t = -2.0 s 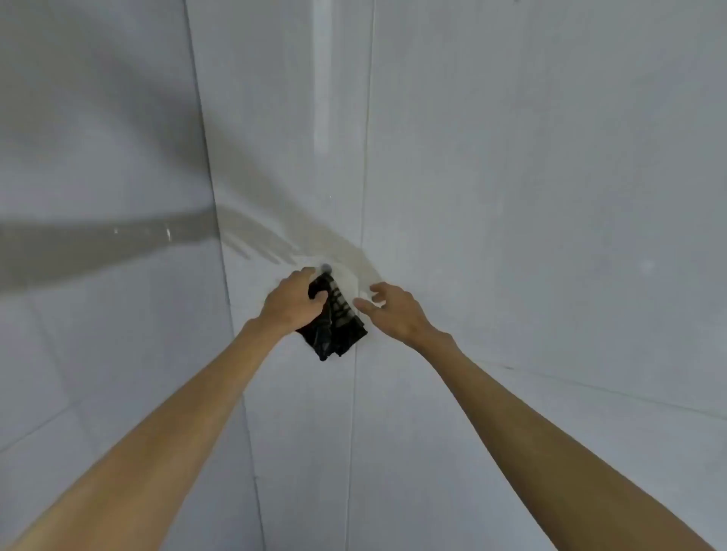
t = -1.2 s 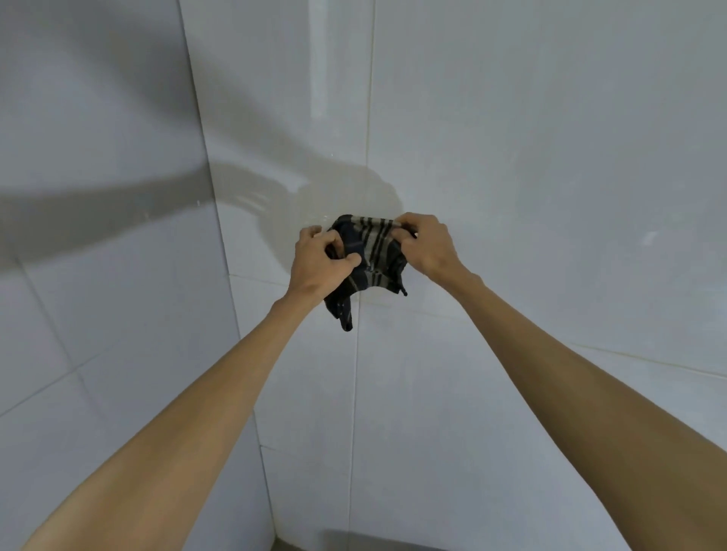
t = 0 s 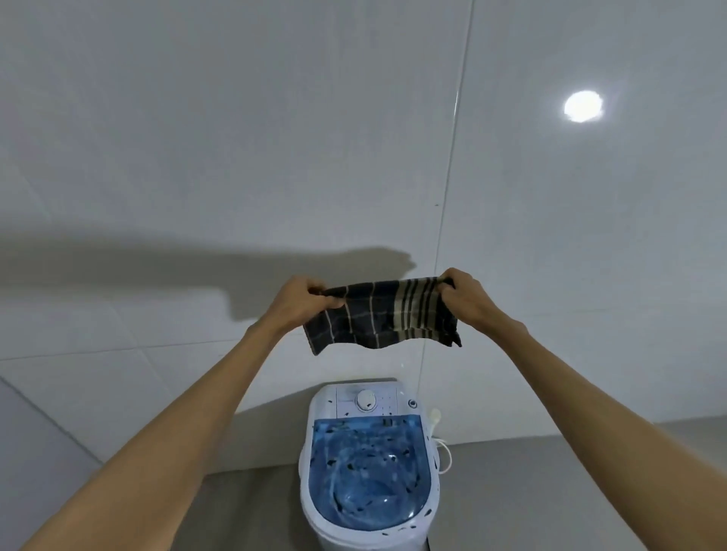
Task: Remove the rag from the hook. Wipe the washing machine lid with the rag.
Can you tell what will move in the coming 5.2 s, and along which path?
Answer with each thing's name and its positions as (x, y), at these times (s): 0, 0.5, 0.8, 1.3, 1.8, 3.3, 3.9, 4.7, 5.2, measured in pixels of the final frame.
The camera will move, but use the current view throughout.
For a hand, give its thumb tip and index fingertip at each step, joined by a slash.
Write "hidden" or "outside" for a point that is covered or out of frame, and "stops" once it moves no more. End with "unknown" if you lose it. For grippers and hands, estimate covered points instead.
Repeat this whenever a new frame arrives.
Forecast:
dark plaid rag: (382, 312) (391, 388) (402, 422) (437, 512) (402, 483) (343, 481) (331, 461) (343, 465) (333, 414)
left hand: (341, 302)/(332, 308) (352, 366)/(346, 372) (372, 389)/(361, 383) (395, 427)/(417, 459) (340, 496)/(315, 468) outside/(318, 484) (344, 541)/(308, 479) (343, 541)/(310, 469) (342, 543)/(308, 457)
right hand: (448, 284)/(438, 287) (448, 357)/(441, 362) (440, 385)/(435, 390) (423, 505)/(422, 459) (415, 474)/(396, 439) (326, 488)/(317, 454) (315, 458)/(305, 435) (322, 471)/(322, 434) (306, 416)/(317, 389)

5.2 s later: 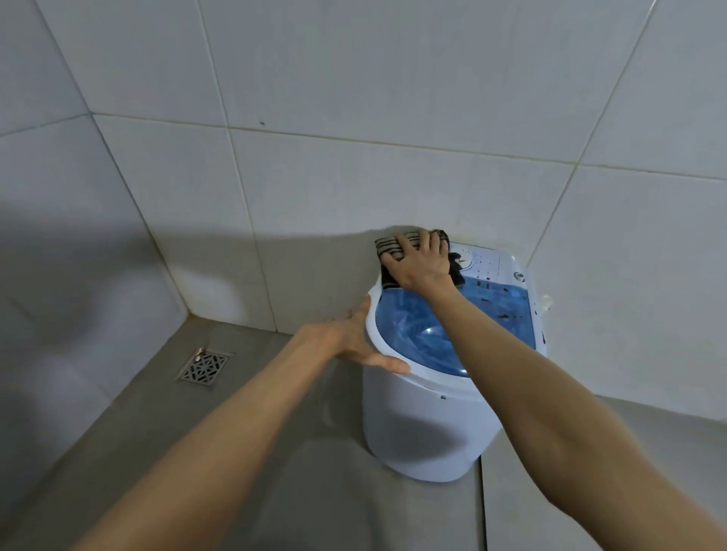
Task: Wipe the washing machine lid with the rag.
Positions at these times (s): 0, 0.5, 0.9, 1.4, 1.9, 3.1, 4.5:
dark plaid rag: (418, 259) (430, 314) (513, 344) (500, 346) (486, 347) (529, 328) (498, 270)
left hand: (408, 373)/(379, 296) (414, 375)/(374, 291) (421, 380)/(396, 293) (416, 376)/(389, 300) (418, 380)/(391, 305) (429, 342)/(409, 293) (425, 349)/(385, 278)
right hand: (386, 254)/(402, 237) (394, 317)/(403, 282) (489, 333)/(498, 306) (429, 329)/(440, 329) (420, 326)/(435, 329) (502, 312)/(527, 295) (483, 260)/(507, 249)

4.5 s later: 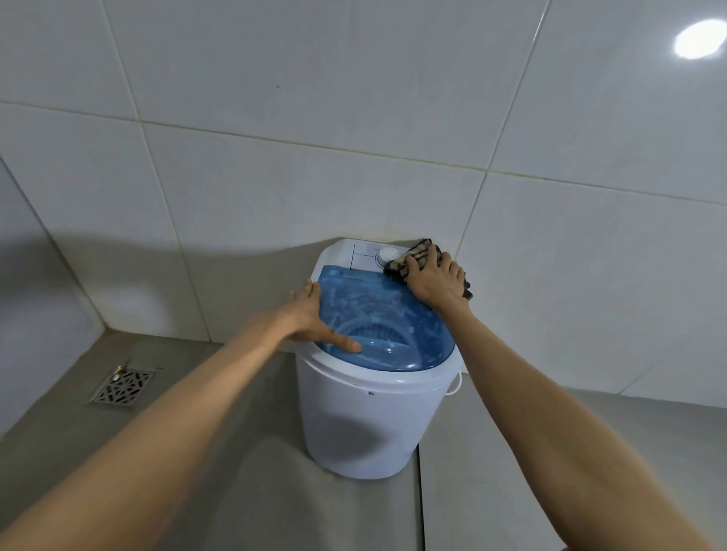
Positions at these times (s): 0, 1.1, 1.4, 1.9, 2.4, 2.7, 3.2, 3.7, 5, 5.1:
dark plaid rag: (425, 268) (371, 285) (349, 262) (357, 270) (422, 284) (393, 261) (392, 264) (398, 261) (397, 327) (390, 319)
left hand: (355, 347)/(317, 279) (356, 348)/(316, 279) (358, 348)/(317, 276) (358, 351)/(317, 279) (361, 350)/(321, 279) (359, 348)/(316, 280) (359, 348)/(318, 281) (357, 348)/(316, 280) (375, 302)/(377, 273) (417, 326)/(408, 293)
right hand: (411, 259)/(433, 248) (339, 281)/(350, 261) (323, 258)/(342, 238) (331, 266)/(345, 245) (418, 262)/(426, 257) (371, 265)/(379, 233) (389, 269)/(396, 259) (390, 263)/(372, 245) (440, 310)/(443, 286) (435, 313)/(438, 291)

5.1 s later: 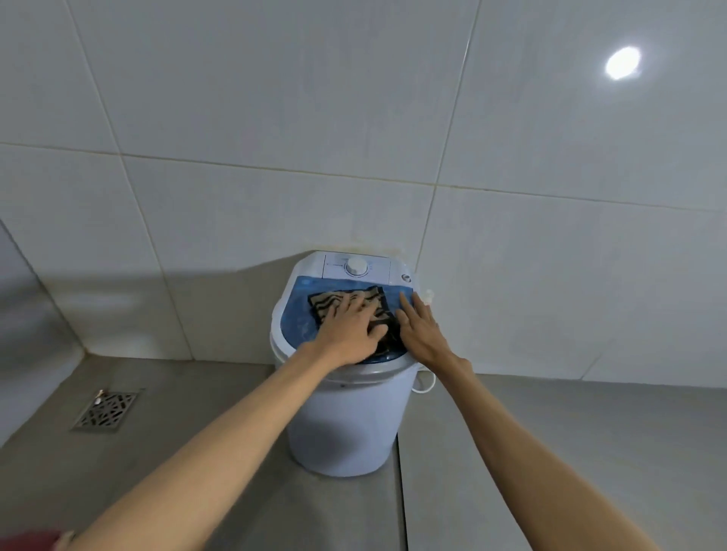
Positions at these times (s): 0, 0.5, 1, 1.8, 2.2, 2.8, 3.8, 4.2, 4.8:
dark plaid rag: (358, 319) (323, 268) (311, 285) (359, 324) (363, 329) (403, 317) (372, 275) (358, 284) (374, 325)
left hand: (381, 324)/(373, 296) (348, 274)/(334, 251) (328, 289)/(311, 269) (387, 341)/(381, 305) (340, 300)/(318, 274) (306, 315)/(290, 293) stops
right hand: (398, 312)/(401, 293) (397, 314)/(404, 294) (397, 315)/(403, 294) (400, 322)/(403, 296) (399, 296)/(402, 281) (375, 315)/(392, 295) (362, 257)/(358, 256) (350, 262)/(353, 259) (349, 326)/(344, 309)

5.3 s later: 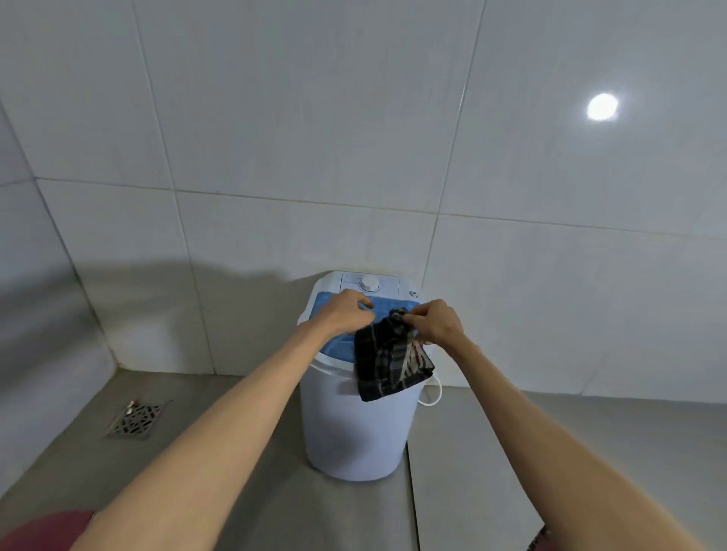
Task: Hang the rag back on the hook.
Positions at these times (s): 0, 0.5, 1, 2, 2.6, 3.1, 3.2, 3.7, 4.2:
dark plaid rag: (390, 356) (411, 299) (382, 265) (343, 274) (303, 177) outside outside outside outside
left hand: (366, 319)/(372, 309) (393, 288)/(391, 256) (401, 228)/(389, 223) (353, 254)/(326, 246) (303, 156)/(286, 158) outside outside outside outside
right hand: (405, 316)/(407, 326) (423, 253)/(412, 257) (436, 230)/(425, 231) (376, 251)/(394, 254) (330, 154)/(350, 161) outside outside outside outside

